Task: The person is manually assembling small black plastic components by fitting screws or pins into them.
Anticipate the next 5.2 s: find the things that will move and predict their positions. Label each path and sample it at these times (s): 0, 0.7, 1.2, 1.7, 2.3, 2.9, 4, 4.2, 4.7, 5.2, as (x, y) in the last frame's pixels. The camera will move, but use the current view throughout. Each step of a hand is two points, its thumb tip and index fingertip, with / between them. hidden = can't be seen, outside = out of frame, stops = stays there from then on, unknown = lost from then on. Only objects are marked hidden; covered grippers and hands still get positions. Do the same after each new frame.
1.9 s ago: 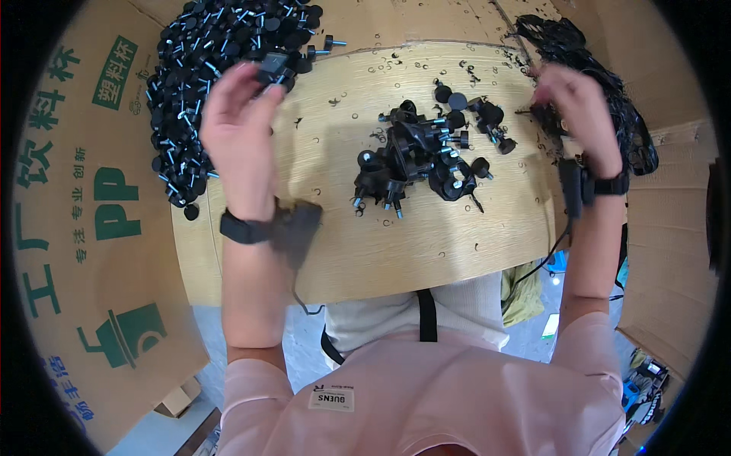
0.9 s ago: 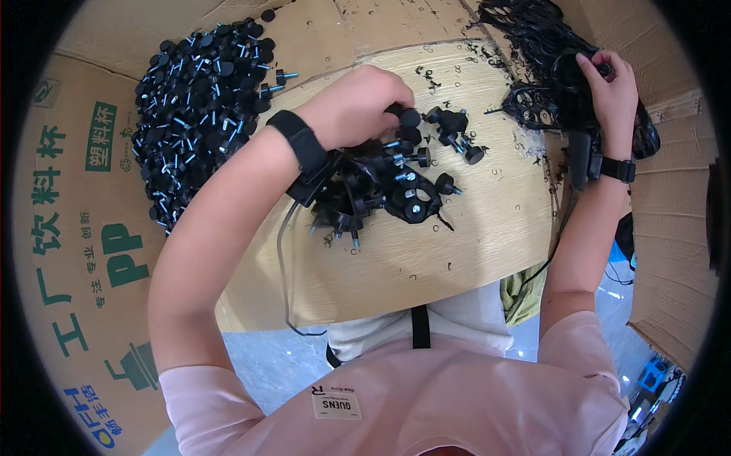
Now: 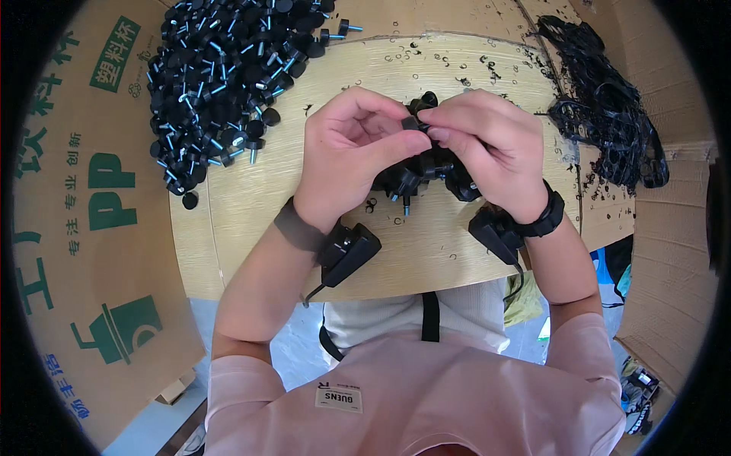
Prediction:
black rubber foot with screw: (413, 123) (429, 140) (412, 118) (423, 126) (427, 130) (430, 127) (425, 139) (429, 137) (433, 141) (437, 145)
left hand: (419, 146)/(406, 113) (425, 156)/(422, 128) (413, 139)/(406, 102) (417, 148)/(416, 118) (418, 147)/(412, 96) (415, 151)/(423, 135) (411, 134)/(410, 112) (419, 138)/(419, 116) (420, 159)/(435, 132) (420, 163)/(442, 137)
right hand: (438, 131)/(432, 117) (444, 138)/(457, 134) (469, 100)/(466, 101) (437, 144)/(430, 114) (443, 149)/(440, 123) (450, 130)/(441, 119) (445, 142)/(439, 115) (447, 151)/(437, 126) (451, 137)/(440, 128) (453, 129)/(439, 125)

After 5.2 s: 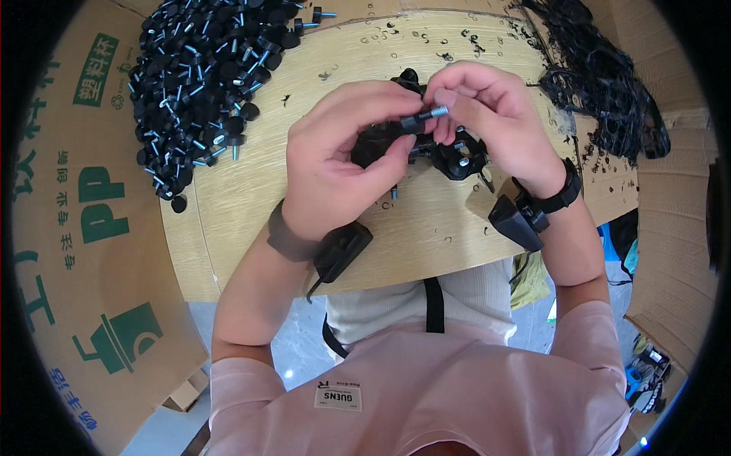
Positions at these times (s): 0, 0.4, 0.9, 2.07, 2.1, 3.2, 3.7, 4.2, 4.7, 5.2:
black rubber foot with screw: (418, 121) (407, 114) (416, 119) (380, 92) (385, 93) hidden hidden hidden hidden hidden
black rubber molding sheet with attached feet: (418, 148) (418, 148) (418, 148) (418, 148) (418, 148) (418, 148) (441, 127) (437, 132) (422, 126) (425, 141)
left hand: (401, 141)/(420, 110) (392, 129)/(396, 88) (403, 142)/(411, 104) (363, 103)/(360, 73) (367, 104)/(361, 72) (300, 101)/(294, 81) (433, 129)/(430, 92) (418, 125)/(404, 106) (416, 126)/(406, 74) (423, 138)/(424, 96)
right hand: (433, 102)/(419, 100) (429, 112)/(425, 111) (428, 101)/(430, 96) (443, 97)/(429, 67) (410, 116)/(398, 83) (618, 58)/(630, 39) (459, 107)/(439, 84) (434, 103)/(437, 92) (435, 96)/(435, 85) (440, 81)/(439, 115)

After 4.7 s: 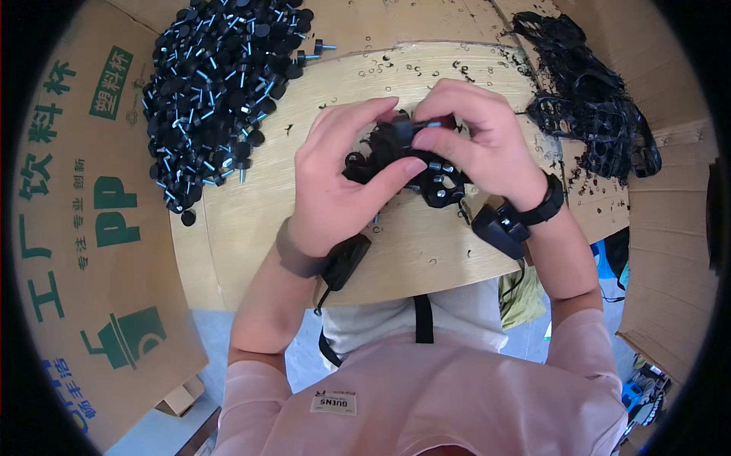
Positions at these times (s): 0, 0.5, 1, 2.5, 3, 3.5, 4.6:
black rubber foot with screw: (409, 129) (406, 150) (387, 134) (412, 153) (409, 150) (399, 132) (349, 105)
left hand: (403, 160)/(394, 113) (409, 171)/(409, 133) (390, 152)/(385, 109) (403, 163)/(410, 139) (397, 161)/(405, 136) (402, 154)/(392, 120) (330, 121)/(326, 82)
right hand: (418, 134)/(419, 123) (424, 119)/(424, 150) (445, 128)/(437, 91) (425, 147)/(423, 141) (429, 144)/(425, 134) (433, 125)/(423, 131) (658, 91)/(655, 104)

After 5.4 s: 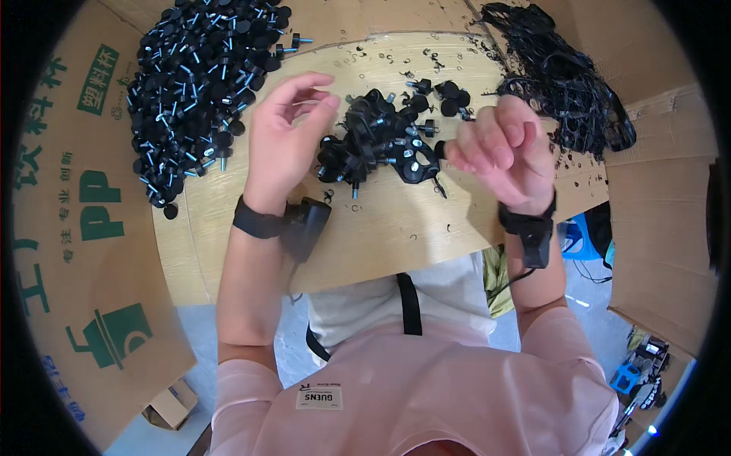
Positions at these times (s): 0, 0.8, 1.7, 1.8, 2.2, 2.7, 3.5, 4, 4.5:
black rubber foot with screw: hidden hidden hidden hidden (384, 107) (400, 99) (375, 101) (371, 110) (369, 113)
black rubber molding sheet with attached feet: (376, 139) (376, 139) (402, 134) (401, 133) (388, 147) (386, 144) (379, 150) stops
left hand: (334, 101)/(330, 80) (376, 141)/(378, 90) (388, 142)/(387, 124) (383, 140)/(382, 126) (387, 129)/(378, 124) (388, 130)/(387, 124) (370, 121)/(365, 92) (366, 118)/(361, 112) (372, 123)/(363, 102)
right hand: (540, 133)/(512, 139) (386, 98)/(378, 99) (415, 84)/(413, 85) (418, 82)/(418, 82) (394, 100)/(391, 92) (408, 82)/(397, 83) (397, 114)/(384, 90) (392, 122)/(383, 102) (394, 121)/(382, 101)

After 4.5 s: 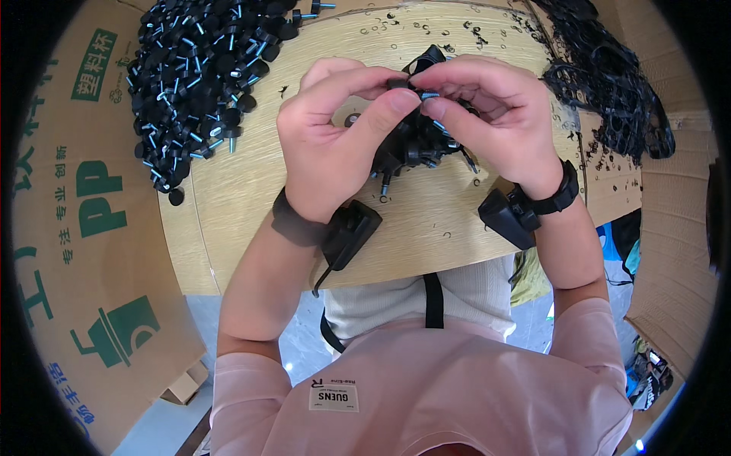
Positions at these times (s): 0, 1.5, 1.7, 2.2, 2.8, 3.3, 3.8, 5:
black rubber foot with screw: (405, 90) (405, 89) (405, 89) (410, 97) (419, 99) (407, 81) (362, 69) (354, 93)
left hand: (408, 103)/(398, 77) (405, 109)/(398, 73) (408, 111)/(403, 72) (405, 120)/(408, 81) (409, 115)/(420, 76) (398, 106)/(390, 68) (347, 67)/(359, 46) (351, 111)/(330, 69)
right hand: (436, 103)/(423, 77) (433, 99)/(422, 81) (433, 111)/(417, 85) (433, 108)/(426, 95) (440, 90)/(426, 81) (464, 56)/(449, 58) unknown

